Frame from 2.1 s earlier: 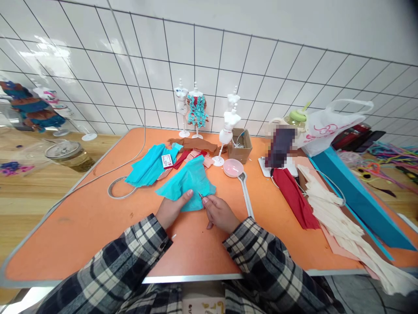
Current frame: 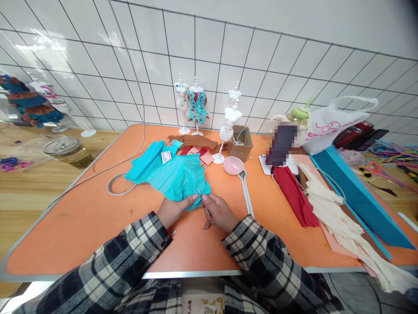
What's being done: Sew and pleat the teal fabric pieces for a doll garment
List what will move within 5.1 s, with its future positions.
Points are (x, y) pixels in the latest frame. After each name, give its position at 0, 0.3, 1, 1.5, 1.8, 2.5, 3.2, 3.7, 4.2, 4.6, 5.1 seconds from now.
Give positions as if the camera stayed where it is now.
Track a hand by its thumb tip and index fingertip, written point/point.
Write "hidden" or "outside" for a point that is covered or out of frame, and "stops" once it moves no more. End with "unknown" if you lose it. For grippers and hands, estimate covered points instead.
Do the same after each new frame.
teal fabric piece: (183, 181) (183, 179) (184, 180) (179, 180) (179, 181) (184, 182) (186, 183) (185, 184) (188, 187) stops
left hand: (197, 194)/(197, 189) (196, 194)/(197, 190) (200, 196)/(197, 185) (192, 189)/(191, 183) (194, 192)/(193, 186) (198, 196)/(197, 185) (200, 199)/(200, 187) (199, 199)/(201, 190) (201, 206)/(204, 192) (194, 189)/(198, 183) (196, 192)/(195, 181)

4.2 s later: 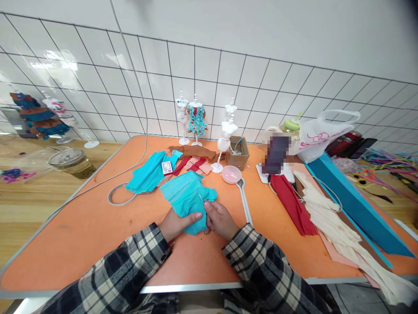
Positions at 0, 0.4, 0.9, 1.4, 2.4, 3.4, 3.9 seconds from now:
left hand: (201, 215)/(204, 201) (194, 198)/(198, 192) (195, 201)/(195, 191) (195, 199)/(193, 193) (195, 201)/(193, 191) (195, 197)/(191, 185) (193, 196)/(196, 198)

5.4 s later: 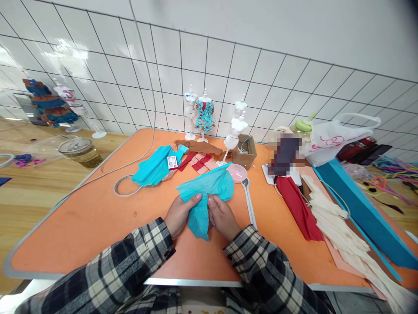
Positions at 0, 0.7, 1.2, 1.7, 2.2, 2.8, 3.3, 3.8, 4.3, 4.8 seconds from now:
teal fabric piece: (206, 192) (202, 205) (203, 206) (202, 206) (200, 206) (201, 207) (201, 206) (203, 209) (205, 206) (210, 204)
small thread snips: (209, 197) (203, 205) (201, 207) stops
left hand: (201, 195)/(203, 188) (197, 198)/(199, 198) (198, 209)/(202, 200) (198, 209)/(202, 200) (198, 209)/(202, 198) (200, 212)/(204, 199) (196, 207)/(204, 190) (200, 214)/(209, 194) (198, 208)/(203, 190) (200, 207)/(207, 191)
right hand: (210, 198)/(206, 207) (205, 207)/(206, 219) (204, 210)/(206, 222) (204, 209)/(207, 223) (203, 210)/(203, 222) (202, 210)/(206, 223) (203, 210)/(207, 224) (201, 210)/(204, 222) stops

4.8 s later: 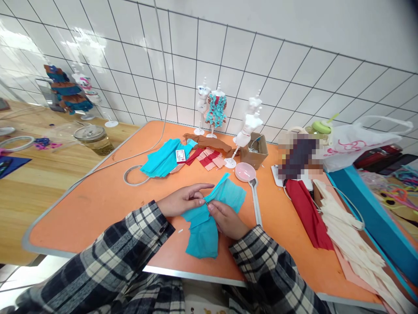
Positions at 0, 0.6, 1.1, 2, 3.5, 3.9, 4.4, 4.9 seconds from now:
teal fabric piece: (217, 201) (218, 202) (218, 200) (220, 200) (220, 196) (217, 210) (215, 203) (215, 203)
smaller teal fabric offcut: hidden hidden hidden (199, 236) (184, 177) stops
small thread snips: (206, 203) (207, 204) (206, 202) (207, 203) (240, 208) (246, 211) (230, 218) (211, 219)
left hand: (206, 202)/(214, 186) (206, 202)/(209, 178) (205, 198)/(205, 173) (205, 200)/(204, 173) (206, 208)/(209, 202) (198, 215)/(197, 214) (187, 205)/(193, 194) (162, 171)/(163, 161)
right hand: (209, 205)/(210, 216) (208, 206)/(209, 216) (209, 204)/(208, 216) (210, 203)/(211, 218) (249, 214)/(244, 211) (246, 217)/(238, 213) (235, 220)/(227, 218) (217, 221)/(208, 216)

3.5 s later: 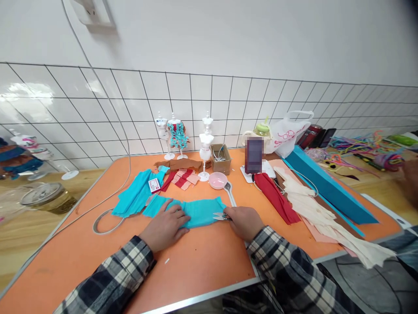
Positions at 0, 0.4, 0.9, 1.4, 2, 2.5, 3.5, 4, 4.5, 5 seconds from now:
teal fabric piece: (201, 212) (200, 226) (198, 220) (198, 220) (198, 220) (185, 225) (189, 212) (167, 206) (165, 211) (168, 211)
smaller teal fabric offcut: (157, 207) (160, 208) (158, 207) (158, 207) (148, 214) (158, 211) (158, 211) hidden hidden hidden
small thread snips: (222, 216) (226, 217) (216, 230) (196, 238) (149, 223) (161, 220) (179, 219) (154, 213) (153, 208) (155, 207)
white tape roll: (109, 221) (109, 221) (109, 221) (109, 221) (109, 221) (109, 221) (64, 238) (94, 237) (127, 177) (146, 179)
folded teal fabric bundle: (137, 193) (137, 193) (137, 193) (139, 189) (138, 187) (136, 192) (137, 203) stops
left hand: (190, 229)/(193, 222) (183, 238)/(183, 238) (171, 233)/(175, 219) (138, 208)/(137, 197) (136, 198)/(137, 196) (149, 211)/(154, 209) (48, 255)/(57, 250) (87, 252)/(89, 250) (132, 189)/(145, 178) (154, 189)/(158, 186)
right hand: (231, 219)/(227, 218) (227, 223)/(220, 222) (221, 229)/(214, 230) (201, 237)/(192, 237) (155, 221)/(152, 220) (168, 217)/(161, 212) (181, 228)/(179, 213) (151, 215)/(153, 209) (157, 206)/(151, 203) (158, 205)/(156, 205)

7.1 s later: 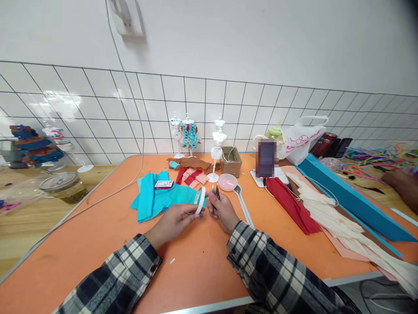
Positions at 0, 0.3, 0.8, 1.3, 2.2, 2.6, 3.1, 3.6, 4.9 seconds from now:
small thread snips: (216, 193) (213, 200) (213, 204) (213, 200) (217, 197) (209, 209) (214, 200) (211, 205) (215, 198)
white tape roll: (201, 201) (196, 196) (197, 198) (198, 194) (199, 196) (191, 199) (199, 200) (193, 204) (194, 199)
left hand: (199, 215)/(204, 216) (199, 212)/(203, 210) (199, 215)/(201, 218) (196, 210)/(202, 206) (193, 211)/(204, 203) (194, 211)/(200, 197) (197, 215)/(204, 216) (200, 219)/(196, 219) (194, 208)/(197, 205)
right hand: (209, 193)/(206, 199) (201, 205)/(201, 203) (199, 208)/(202, 207) (203, 203)/(204, 206) (209, 199)/(208, 201) (198, 210)/(193, 212) (204, 201)/(201, 202) (195, 211)/(199, 211) (206, 202)/(202, 196)

